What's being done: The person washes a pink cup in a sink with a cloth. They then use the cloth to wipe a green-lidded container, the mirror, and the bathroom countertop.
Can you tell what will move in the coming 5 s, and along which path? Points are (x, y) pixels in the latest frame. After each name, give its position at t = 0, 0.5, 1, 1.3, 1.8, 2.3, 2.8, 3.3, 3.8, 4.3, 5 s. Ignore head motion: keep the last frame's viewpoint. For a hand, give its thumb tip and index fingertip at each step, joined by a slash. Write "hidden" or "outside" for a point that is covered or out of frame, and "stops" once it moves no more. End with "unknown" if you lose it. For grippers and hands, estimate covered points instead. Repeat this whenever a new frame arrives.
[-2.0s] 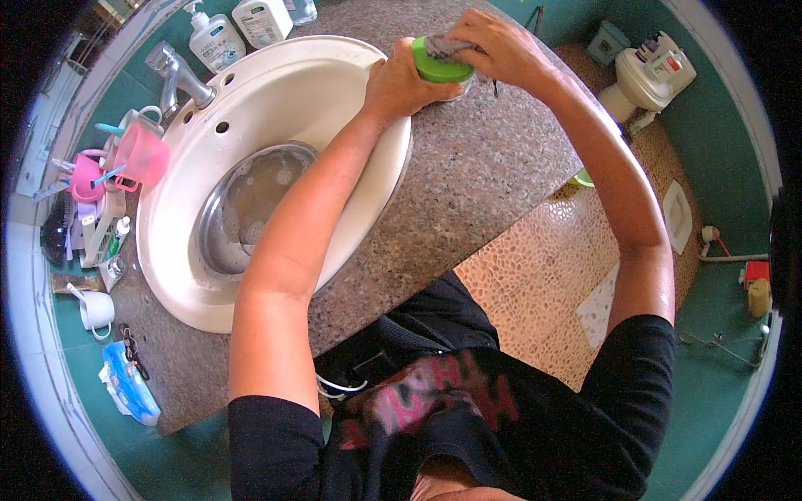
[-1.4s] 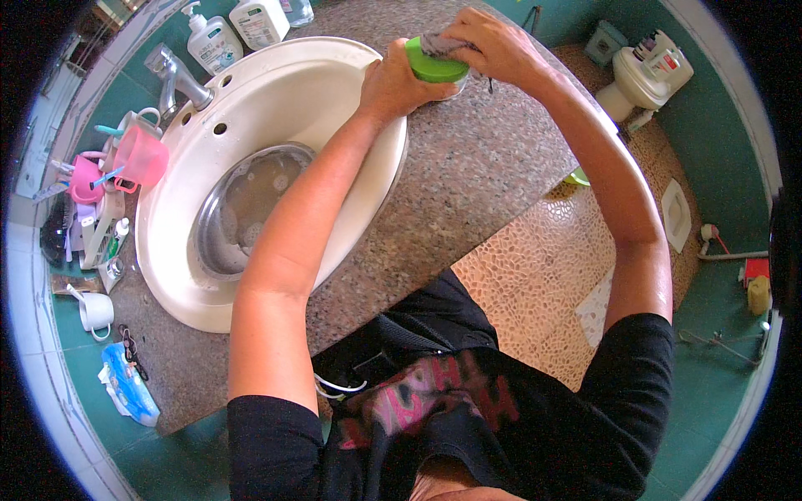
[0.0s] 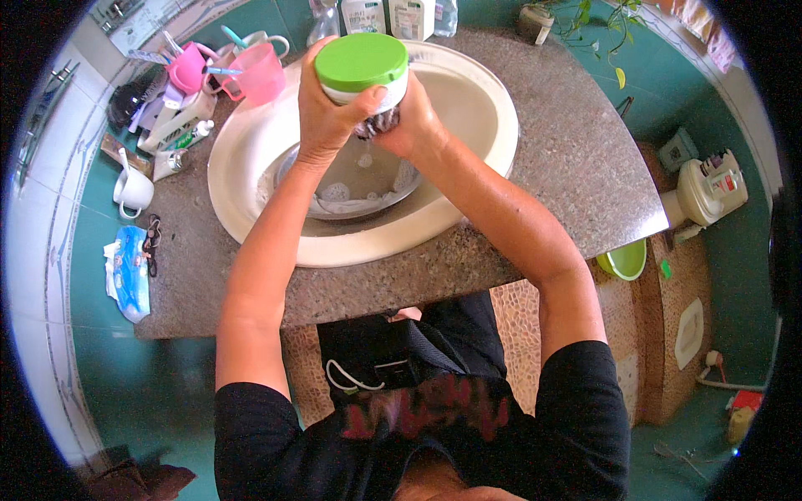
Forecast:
white jar with green lid: (363, 75) (312, 57) (328, 52) (335, 54) (346, 62) (372, 55) (322, 58) (326, 63) (335, 61) (426, 107) (530, 152)
gray cloth: (378, 121) (349, 120) (386, 61) (318, 110) (396, 86) (418, 83) (367, 106) (358, 120) (433, 60) (501, 78) (520, 106)
left hand: (379, 86)/(335, 41) (299, 53)/(291, 46) (296, 46)/(330, 39) (280, 48)/(326, 41) (340, 58)/(338, 49) (338, 55)/(348, 46) (323, 60)/(295, 53) (342, 68)/(298, 52) (318, 55)/(322, 50) (428, 122)/(394, 78) (540, 193)/(505, 126)
right hand: (393, 54)/(357, 55) (359, 91)/(328, 106) (371, 65)/(396, 45) (332, 127)/(331, 87) (395, 50)/(391, 35) (388, 53)/(386, 42) (371, 72)/(363, 71) (376, 75)/(354, 83) (445, 27)/(433, 21) (510, 83)/(499, 72) (535, 124)/(523, 107)

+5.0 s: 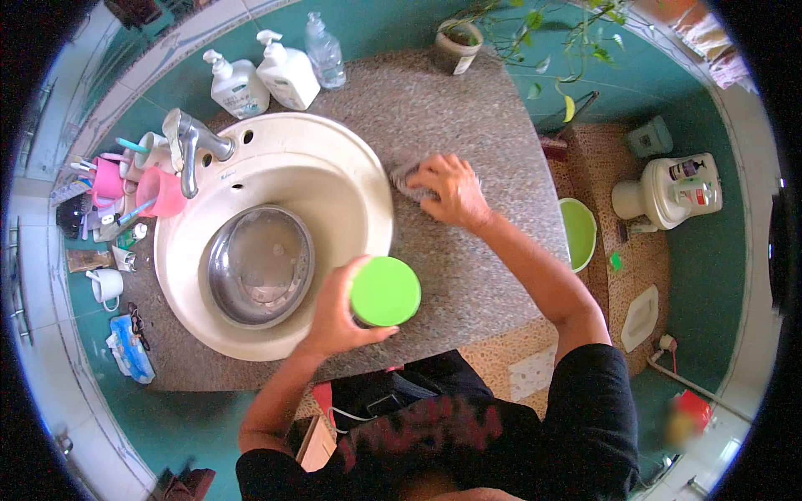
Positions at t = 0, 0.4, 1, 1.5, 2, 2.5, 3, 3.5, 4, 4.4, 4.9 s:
white jar with green lid: (385, 292) (435, 294) stops
gray cloth: (414, 180) (462, 224) (457, 129) (475, 123) hidden outside outside outside hidden outside outside
left hand: (393, 325)/(366, 259) (436, 323)/(427, 265) (409, 267)/(409, 246) (413, 244)/(407, 231) (380, 293)/(371, 283) (384, 295)/(377, 287) (398, 275)/(392, 266) (389, 287)/(381, 279) (416, 248)/(409, 238) (451, 236)/(444, 225) (444, 111)/(427, 93)
right hand: (430, 199)/(416, 183) (473, 239)/(463, 224) (460, 145)/(456, 128) (484, 137)/(476, 113) unknown

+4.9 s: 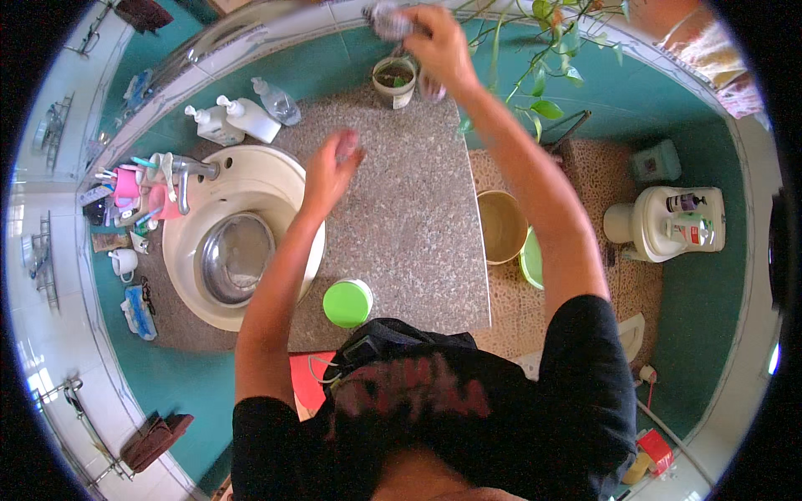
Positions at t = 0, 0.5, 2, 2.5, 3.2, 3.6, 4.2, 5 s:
white jar with green lid: (348, 303) (348, 303) (348, 303) (348, 303) (348, 303) (348, 303) (345, 291) (343, 117)
gray cloth: (393, 25) (412, 132) (398, 90) (446, 183) (412, 125) (420, 279) (313, 155) (431, 295)
small potted plant: (395, 81) (392, 78) (399, 106) (408, 81) (419, 90) stops
left hand: (366, 151)/(356, 133) (413, 97)/(380, 74) (416, 139)/(391, 90) (424, 101)/(403, 75) (378, 170)/(369, 146) (343, 305)/(323, 262) (356, 311)/(337, 269) (352, 130)/(319, 101)
right hand: (419, 40)/(406, 21) (420, 133)/(428, 118) (401, 106)/(399, 89) (457, 204)/(443, 191) (427, 142)/(412, 125) (433, 289)/(413, 284) (329, 173)/(318, 160) (447, 312)/(430, 301)

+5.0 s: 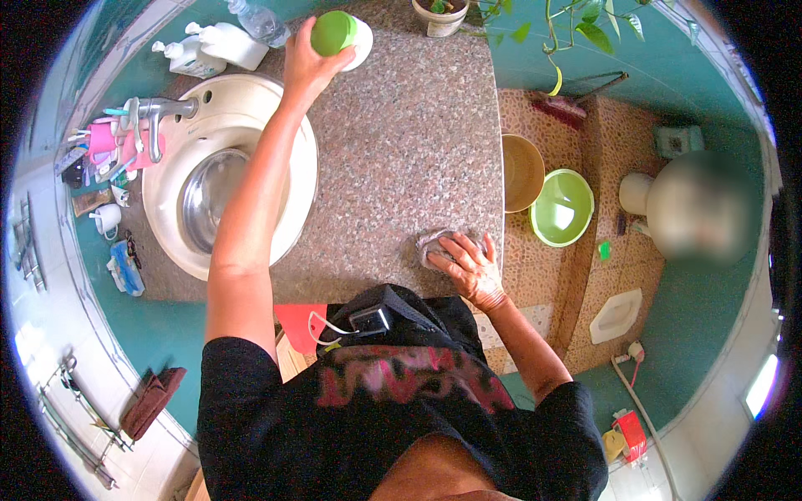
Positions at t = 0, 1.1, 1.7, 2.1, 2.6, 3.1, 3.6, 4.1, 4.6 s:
white jar with green lid: (342, 39) (378, 18) stops
gray cloth: (436, 248) (362, 127) (368, 205) (400, 55) (355, 106) (380, 235) (235, 110) (299, 178) (296, 196)
translucent pink cup with toothbrush: (143, 149) (143, 149) (144, 148) (110, 205) (257, 26) outside (233, 51) stops
left hand: (353, 53)/(313, 21) (187, 253)/(187, 246) (151, 158)/(146, 153) (119, 224)/(115, 220) (279, 46)/(275, 36) (365, 21)/outside (203, 238)/(198, 229) (190, 228)/(186, 217) (182, 226)/(169, 218)
right hand: (452, 268)/(435, 255) (384, 154)/(362, 128) (377, 233)/(361, 210) (399, 76)/(403, 45) (365, 132)/(347, 107) (391, 249)/(374, 240) (247, 109)/(228, 109) (312, 200)/(297, 186) (315, 213)/(290, 199)

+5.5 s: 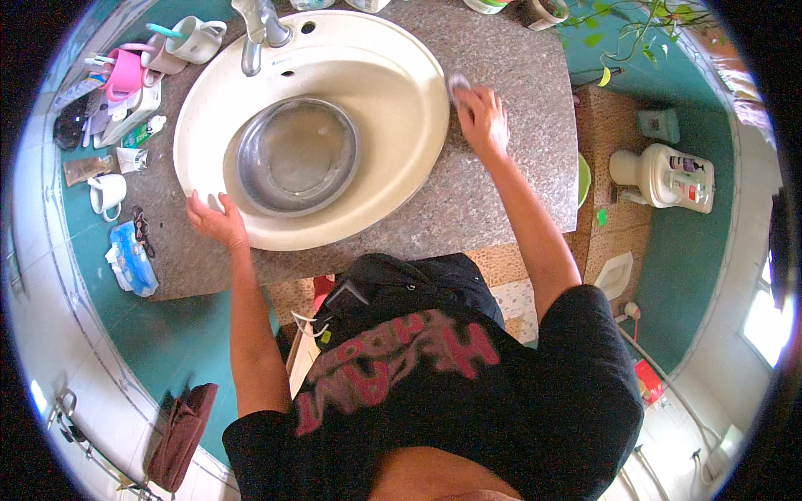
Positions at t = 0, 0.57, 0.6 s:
gray cloth: (459, 88) (441, 57) (435, 46)
right hand: (463, 109)/(458, 93) (451, 61)/(440, 53) (446, 52)/(435, 44)

